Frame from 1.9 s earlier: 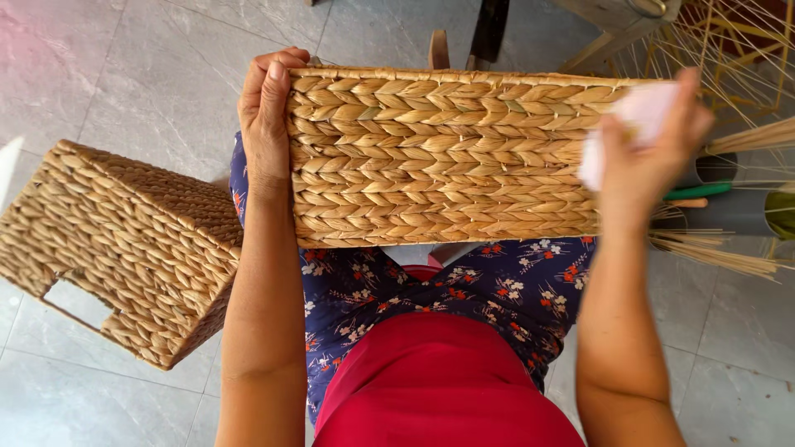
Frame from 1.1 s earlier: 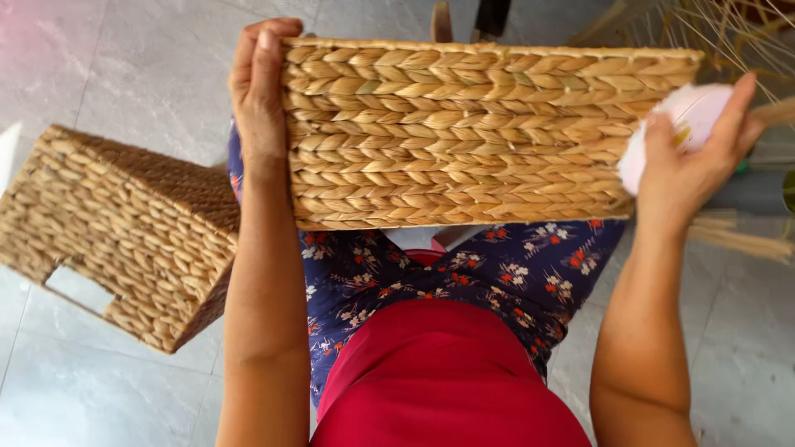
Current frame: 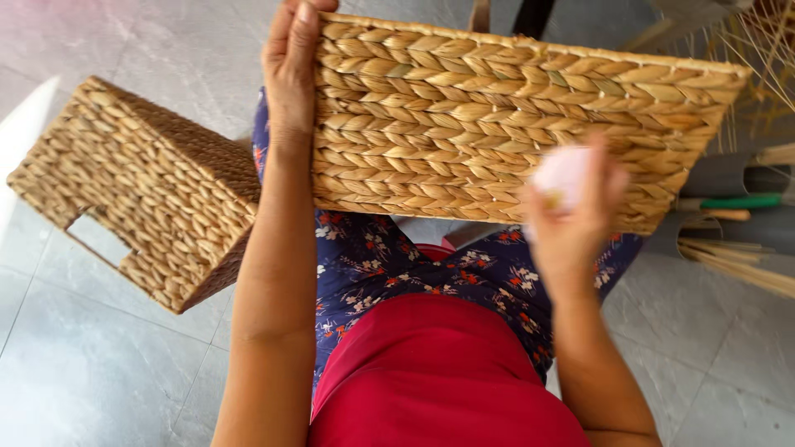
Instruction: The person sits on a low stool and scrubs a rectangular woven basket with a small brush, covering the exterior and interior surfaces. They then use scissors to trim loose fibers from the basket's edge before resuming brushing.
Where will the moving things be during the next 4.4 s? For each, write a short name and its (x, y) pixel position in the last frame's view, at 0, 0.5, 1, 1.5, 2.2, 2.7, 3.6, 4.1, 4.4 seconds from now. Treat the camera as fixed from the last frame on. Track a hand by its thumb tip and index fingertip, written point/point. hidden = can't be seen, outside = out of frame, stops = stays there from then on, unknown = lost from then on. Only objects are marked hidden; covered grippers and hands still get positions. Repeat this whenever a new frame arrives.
rectangular woven basket: (509, 128) (512, 124) (509, 129) (500, 130) (508, 128) (507, 126) (507, 118) (507, 108) (507, 108)
small pink scrub brush: (563, 184) (562, 166) (442, 158) (593, 160) (416, 148) (600, 164) (668, 197) (674, 202) (681, 196)
left hand: (302, 11)/(329, 10) outside outside outside outside outside (303, 28)/(317, 7) (116, 241)/(83, 235) (96, 255)/(114, 238)
right hand: (530, 190)/(597, 142) (530, 185)/(591, 127) (414, 179)/(458, 113) (567, 169)/(635, 112) (392, 176)/(425, 99) (561, 173)/(639, 122) (651, 194)/(730, 167) (666, 200)/(741, 169) (669, 194)/(745, 165)

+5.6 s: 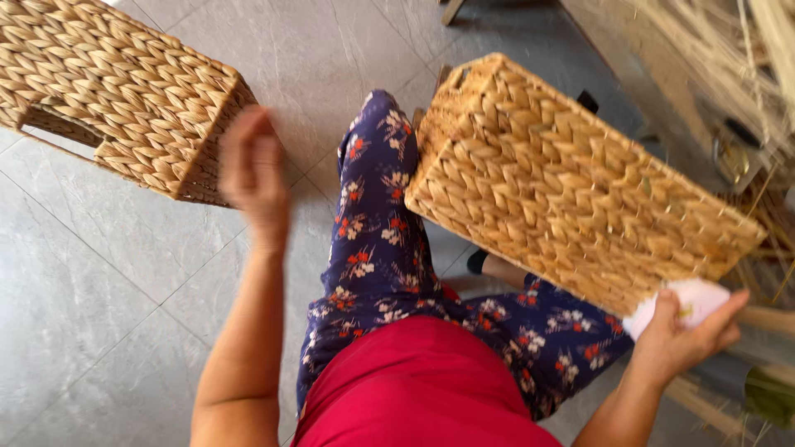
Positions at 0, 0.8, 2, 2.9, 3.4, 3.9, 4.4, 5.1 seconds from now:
rectangular woven basket: (571, 192) (559, 226) (720, 288) (626, 232) (628, 227) (632, 231) (623, 221) (615, 215)
small pink scrub brush: (681, 308) (609, 271) (682, 340) (562, 218) (646, 240) (622, 195) (639, 189) (728, 254)
left hand: (265, 138)/(264, 119) (446, 210)/(443, 168) outside (459, 168)/(460, 129) (459, 165)/(460, 127) (462, 167)/(463, 130) (457, 165)/(457, 130) (463, 166)/(467, 130)
right hand: (664, 302)/(742, 298) (571, 273)/(655, 257) (661, 341)/(733, 344) (526, 234)/(600, 191) (609, 236)/(695, 221) (588, 209)/(663, 175) (597, 191)/(682, 168) (702, 253)/outside

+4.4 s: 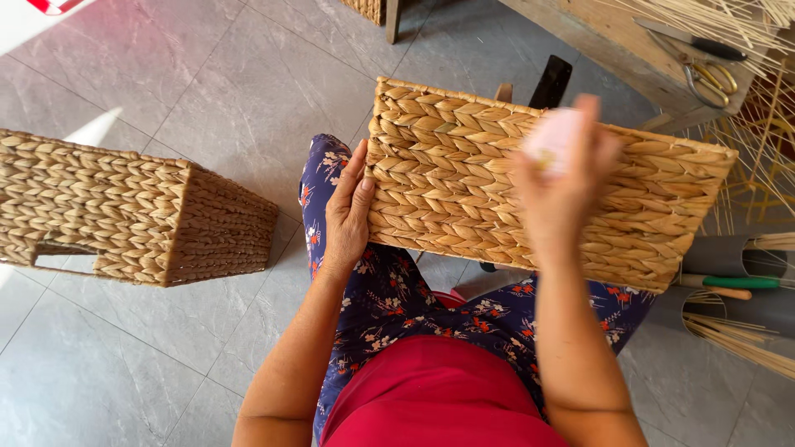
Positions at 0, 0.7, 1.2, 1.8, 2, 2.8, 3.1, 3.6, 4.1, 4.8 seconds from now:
rectangular woven basket: (537, 186) (520, 183) (549, 194) (529, 186) (550, 196) (546, 199) (553, 202) (542, 195) (555, 205) (557, 204)
small pink scrub brush: (555, 145) (701, 179) (426, 146) (570, 166) (377, 198) (499, 227) (425, 231) (636, 247) (483, 210) (404, 219)
right hand: (520, 159)/(585, 112) (677, 185)/(767, 143) (405, 167)/(442, 101) (539, 177)/(606, 131) (361, 218)/(387, 149) (478, 238)/(511, 191) (406, 256)/(435, 192) (602, 248)/(678, 217) (450, 228)/(495, 178) (386, 241)/(416, 178)

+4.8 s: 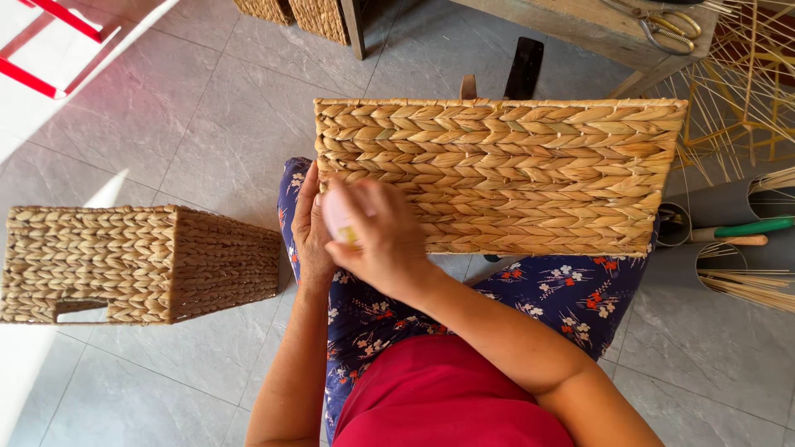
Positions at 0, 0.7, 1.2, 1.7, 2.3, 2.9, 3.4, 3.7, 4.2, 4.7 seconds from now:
rectangular woven basket: (493, 176) (486, 170) (493, 162) (493, 161) (468, 183) (501, 175) (482, 162) (498, 158) (475, 150) (483, 161)
small pink scrub brush: (344, 216) (554, 152) (490, 115) (491, 107) (663, 138) (350, 131) (642, 129) (370, 154) (607, 155) (361, 200)
right hand: (336, 241)/(343, 175) (530, 169)/(589, 115) (476, 137)/(503, 76) (472, 127)/(511, 62) (631, 135)/(727, 90) (337, 165)/(347, 86) (608, 126)/(672, 81) (358, 177)/(365, 117) (594, 159)/(642, 109) (351, 231)/(358, 165)

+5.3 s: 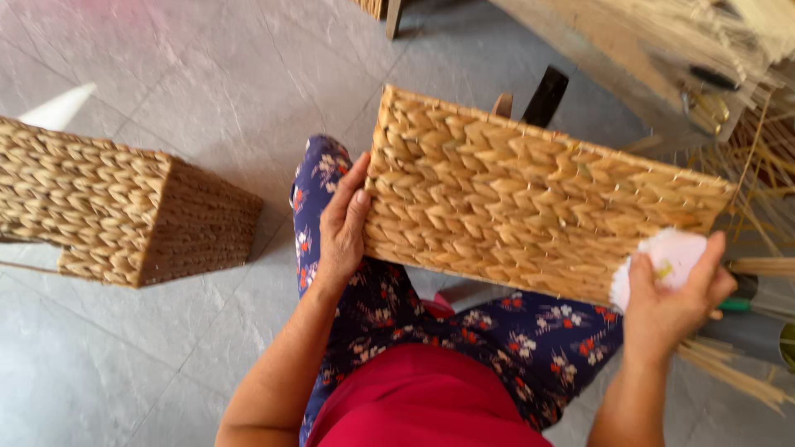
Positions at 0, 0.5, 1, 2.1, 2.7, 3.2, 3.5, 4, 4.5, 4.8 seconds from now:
rectangular woven basket: (534, 201) (539, 214) (540, 211) (550, 216) (538, 230) (523, 229) (512, 233) (510, 240) (511, 235) (504, 228)
small pink scrub brush: (661, 267) (461, 198) (625, 208) (359, 214) (440, 253) (613, 299) (584, 293) (701, 314) (561, 238) (702, 277)
left hand: (364, 191)/(365, 157) (365, 204)/(363, 169) (369, 202)/(368, 167) (361, 206)/(359, 173) (359, 214)/(363, 178) (366, 224)/(356, 184) (374, 227)/(363, 189) (366, 231)/(357, 194) (374, 230)/(365, 187) (371, 228)/(363, 190)
right hand: (626, 254)/(706, 230) (432, 223)/(481, 164) (594, 209)/(678, 180) (334, 238)/(364, 168) (422, 270)/(464, 221) (586, 303)/(654, 283) (558, 301)/(624, 278) (670, 315)/(749, 299) (526, 255)/(598, 220) (669, 269)/(762, 255)

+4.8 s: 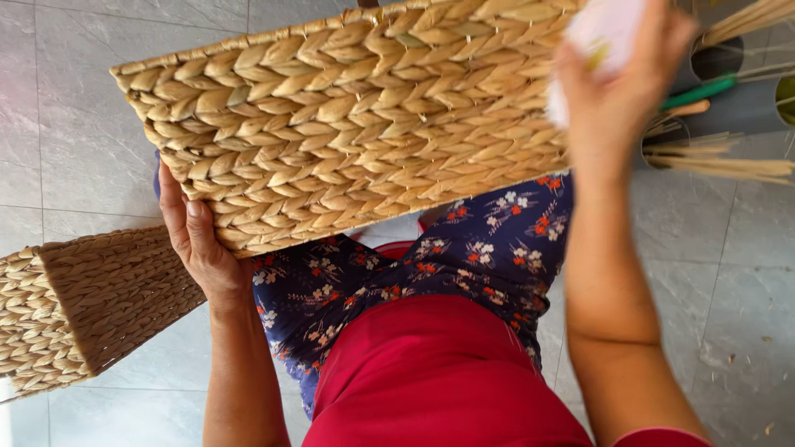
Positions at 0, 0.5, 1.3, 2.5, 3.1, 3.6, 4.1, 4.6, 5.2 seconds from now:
rectangular woven basket: (366, 118) (366, 117) (373, 103) (399, 119) (397, 123) (387, 128) (386, 127) (392, 113) (406, 104)
small pink scrub brush: (599, 52) (550, 29) (282, 59) (502, 161) (592, 131) (611, 126) (503, 114) (459, 80) (333, 81)
left hand: (196, 200)/(170, 161) (197, 201)/(174, 160) (188, 193)/(173, 154) (200, 202)/(184, 168) (202, 210)/(181, 173) (200, 214)/(178, 177) (201, 213)/(182, 173) (210, 209)/(189, 171) (204, 201)/(187, 169)
right hand: (566, 64)/outside (513, 53)/outside (298, 103)/(265, 3) (471, 174)/(535, 111) (548, 145)/(632, 92) (570, 140)/(652, 79) (474, 143)/(530, 71) (431, 114)/(488, 20) (305, 118)/(330, 18)

